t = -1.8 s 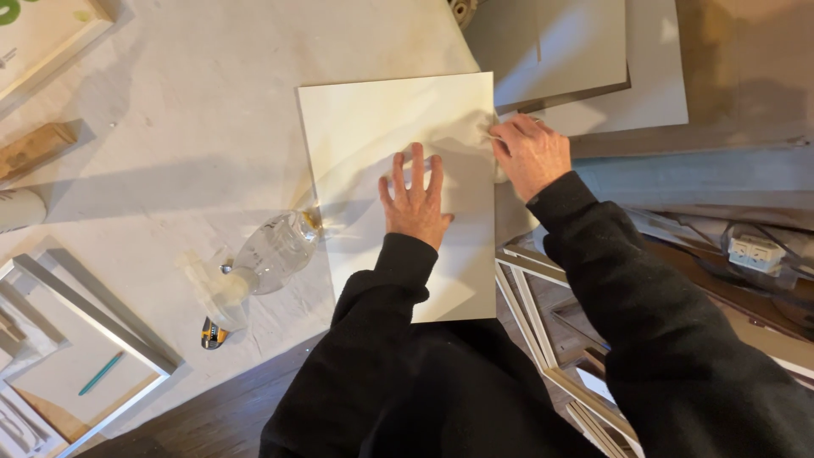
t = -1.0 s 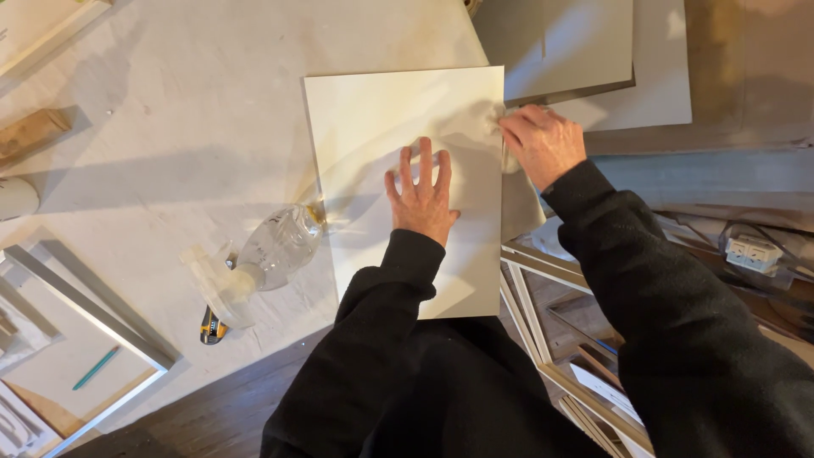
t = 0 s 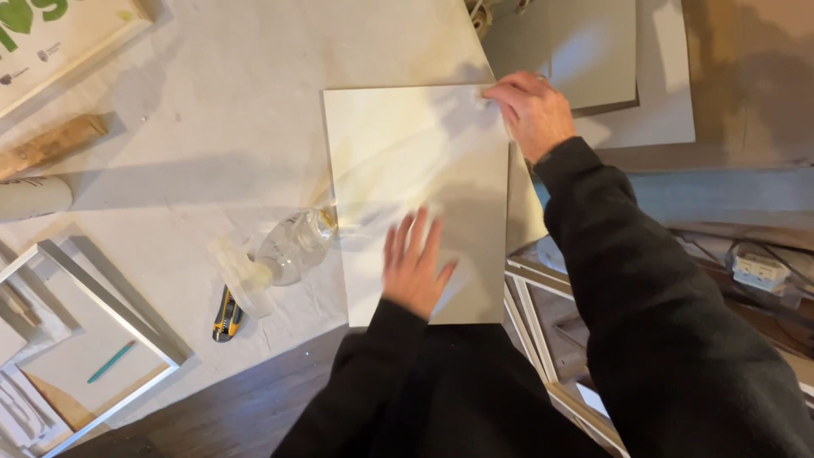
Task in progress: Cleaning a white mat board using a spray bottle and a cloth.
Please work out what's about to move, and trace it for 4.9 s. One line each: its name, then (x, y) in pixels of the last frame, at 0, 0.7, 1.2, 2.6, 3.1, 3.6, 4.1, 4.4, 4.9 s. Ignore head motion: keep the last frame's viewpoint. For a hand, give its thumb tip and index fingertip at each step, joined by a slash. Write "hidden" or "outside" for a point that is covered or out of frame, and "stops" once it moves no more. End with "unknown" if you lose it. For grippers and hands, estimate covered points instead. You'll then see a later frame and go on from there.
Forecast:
white mat board: (420, 204) (423, 207) (420, 208) (437, 206) (440, 199) (435, 198) (424, 200) (431, 203) (426, 209)
small white cloth: (487, 99) (473, 253) (460, 253) (392, 223) (472, 204) (465, 180) (419, 185) (466, 281) (478, 257)
left hand: (453, 266)/(434, 219) (418, 329)/(373, 278) (433, 253)/(438, 231) (390, 324)/(386, 309) (388, 323)/(384, 304) (358, 324)/(383, 308) (333, 344)/(382, 309) (348, 335)/(378, 307) (381, 329)/(378, 312)
right hand: (499, 100)/(489, 95) (473, 247)/(459, 238) (467, 242)/(471, 229) (422, 233)/(395, 218) (469, 251)/(458, 210) (475, 202)/(465, 186) (440, 198)/(423, 202) (473, 283)/(456, 280) (504, 266)/(486, 261)

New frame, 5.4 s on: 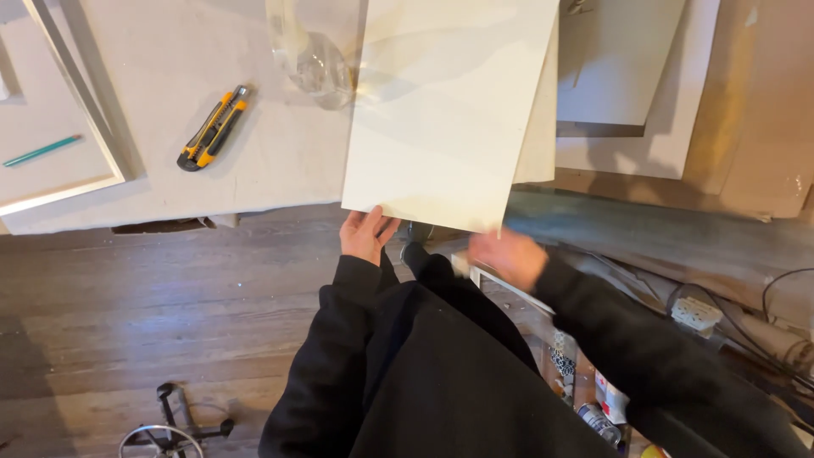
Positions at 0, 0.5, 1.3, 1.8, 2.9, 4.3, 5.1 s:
white mat board: (445, 89) (439, 104) (436, 108) (436, 108) (442, 90) stops
small white cloth: (463, 262) (547, 210) (490, 209) (490, 185) (496, 186) (475, 183) (466, 199)
left hand: (375, 206)/(378, 196) (374, 207)/(373, 207) (428, 198)/(443, 205) (426, 198)/(446, 204) stops
right hand: (489, 260)/(472, 258) (550, 217)/(551, 197) (506, 219)/(499, 211) (505, 205)/(500, 194) (504, 202)/(497, 195) (496, 197)/(489, 189) (489, 204)/(486, 197)

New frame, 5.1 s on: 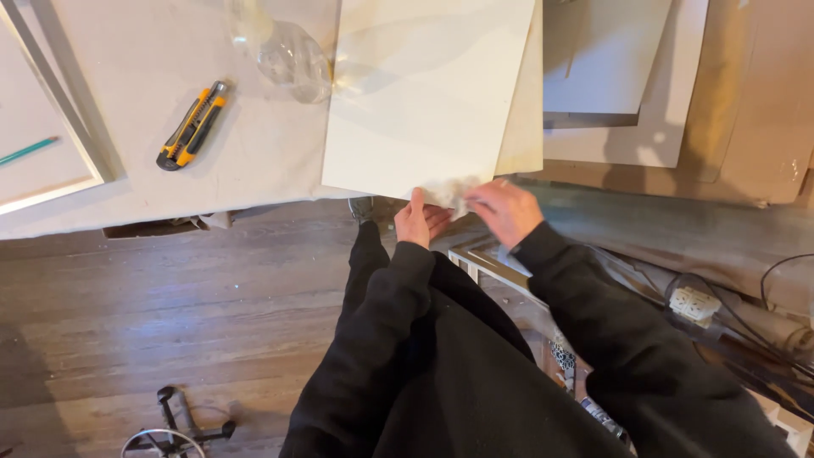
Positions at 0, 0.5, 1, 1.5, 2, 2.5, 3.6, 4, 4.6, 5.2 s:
small white cloth: (450, 193) (442, 198) (445, 182) (467, 186) (459, 205) (448, 209) (447, 177) (446, 185) (459, 172) (461, 170)

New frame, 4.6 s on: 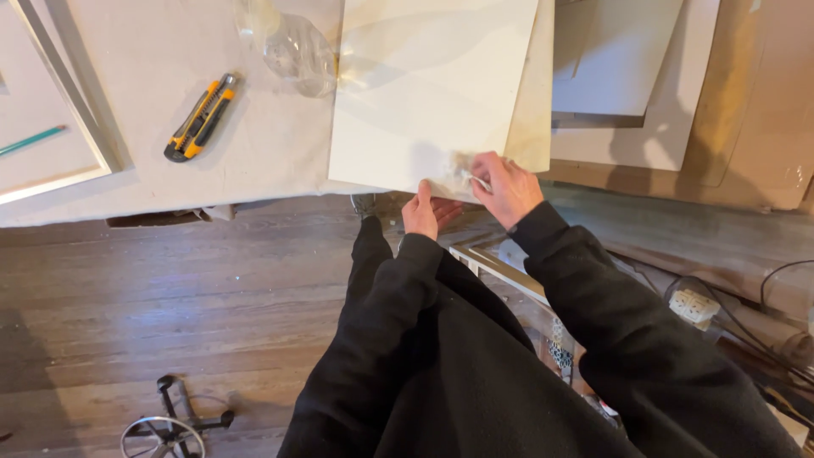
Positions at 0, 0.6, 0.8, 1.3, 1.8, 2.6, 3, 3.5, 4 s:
white mat board: (434, 76) (432, 75) (432, 75) (430, 72) (429, 74) (428, 76) (426, 72) (435, 60) (436, 62)
small white cloth: (463, 170) (465, 169) (467, 169) (475, 176) (486, 164) (485, 179) (480, 151) (512, 44) (488, 10)
left hand: (422, 183)/(444, 193) (421, 181)/(443, 188) (421, 180)/(442, 188) (420, 180)/(442, 187) (420, 179)/(441, 186) (420, 182)/(442, 190) (419, 181)/(440, 187) (418, 188)/(430, 187) (404, 193)/(423, 191)
right hand: (473, 188)/(477, 179) (473, 188)/(477, 175) (473, 187)/(478, 175) (493, 183)/(499, 170) (498, 181)/(504, 168) (498, 194)/(502, 178) (493, 169)/(484, 159) (528, 73)/(516, 50) (509, 35)/(494, 13)

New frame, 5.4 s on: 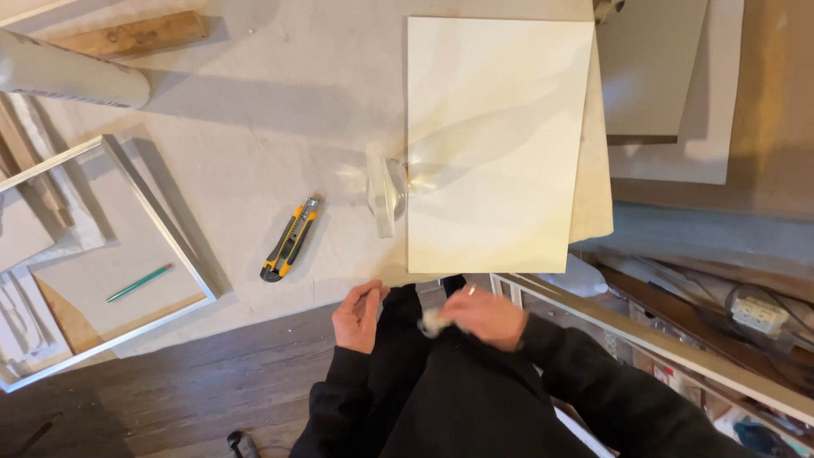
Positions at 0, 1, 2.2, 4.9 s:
small white cloth: (432, 322) (373, 258) stops
clear spray bottle: (387, 188) (387, 188) outside hidden
left hand: (375, 293)/(378, 284) (396, 233)/(343, 204) outside (464, 288)/(459, 276)
right hand: (463, 319)/(440, 318) (517, 311)/(520, 295) outside outside

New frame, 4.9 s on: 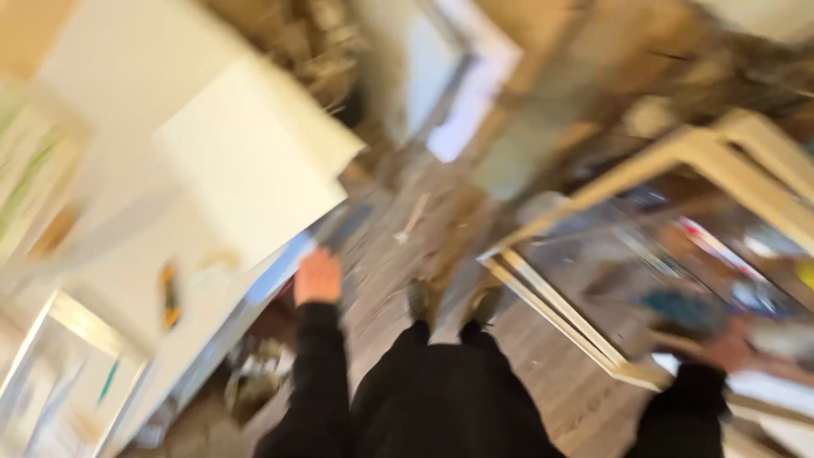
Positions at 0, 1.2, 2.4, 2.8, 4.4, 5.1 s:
white mat board: (248, 159) (356, 179) (417, 204) (414, 198) (410, 204) (343, 267)
spray bottle with blue liquid: (697, 318) (433, 398) (502, 380) (579, 391) hidden hidden
left hand: (334, 269)/(329, 263) (278, 255)/(309, 229) (313, 272)/(350, 251) (300, 280)/(341, 254) (370, 238)/(395, 223) (277, 389)/(296, 359)
right hand: (746, 320)/(793, 341) (412, 383)/(412, 379) (482, 341)/(480, 332) (564, 360)/(560, 358) outside (539, 289)/(539, 279)

